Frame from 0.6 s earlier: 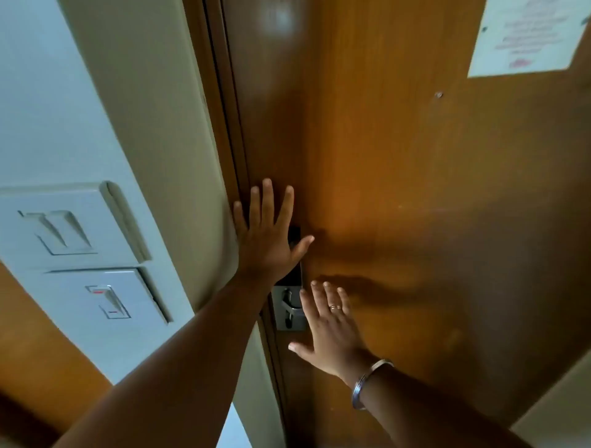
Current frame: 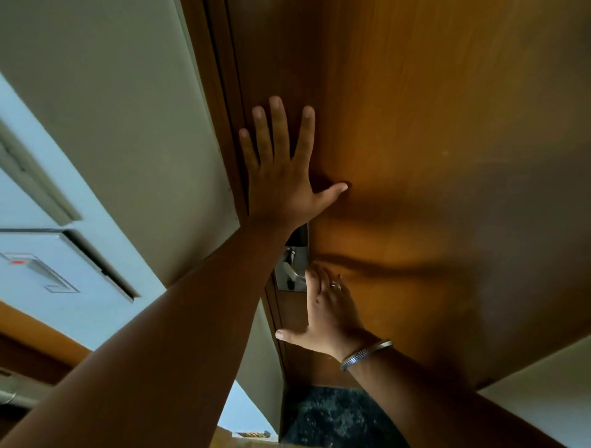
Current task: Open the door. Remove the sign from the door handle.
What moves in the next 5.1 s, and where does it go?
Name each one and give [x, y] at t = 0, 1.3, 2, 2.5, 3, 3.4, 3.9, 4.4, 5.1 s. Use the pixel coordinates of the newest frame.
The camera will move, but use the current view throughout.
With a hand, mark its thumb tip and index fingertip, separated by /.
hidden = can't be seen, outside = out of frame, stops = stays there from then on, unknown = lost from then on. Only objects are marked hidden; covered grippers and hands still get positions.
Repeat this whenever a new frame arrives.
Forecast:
brown wooden door: [406, 176] [496, 212] hidden hidden hidden hidden hidden hidden hidden
left hand: [345, 178]/[299, 110] [355, 307]/[325, 218] outside/[254, 394] outside outside outside outside outside outside/[358, 444]
right hand: [276, 331]/[306, 265] outside/[322, 393] unknown

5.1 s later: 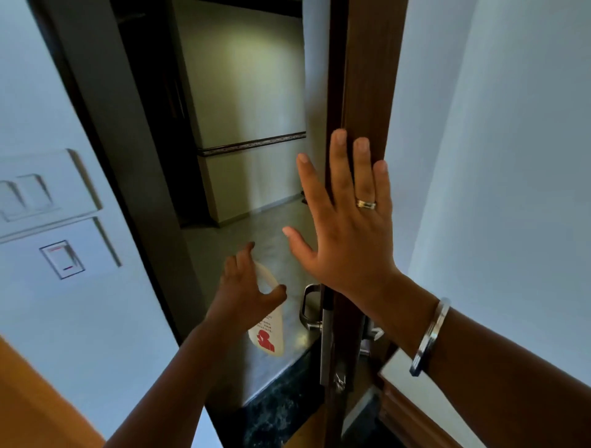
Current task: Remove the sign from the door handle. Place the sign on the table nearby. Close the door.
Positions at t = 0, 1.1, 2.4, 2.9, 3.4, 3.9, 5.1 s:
brown wooden door: [356, 203] [293, 195] [293, 195] [293, 195] [324, 127] [289, 112] [265, 117]
white do-not-disturb hanger sign: [267, 316] [361, 317] [443, 400] hidden hidden hidden hidden
left hand: [286, 288]/[251, 240] [334, 277]/[337, 269] [402, 372]/[401, 367] [349, 310]/[337, 294] [259, 215]/[235, 182] [228, 208]/[208, 170] [197, 197]/[182, 156]
right hand: [287, 216]/[310, 149] [369, 326]/[364, 317] [453, 387]/[452, 384] [383, 312]/[375, 292] [272, 225]/[263, 186] [245, 213]/[242, 159] [225, 195]/[217, 152]

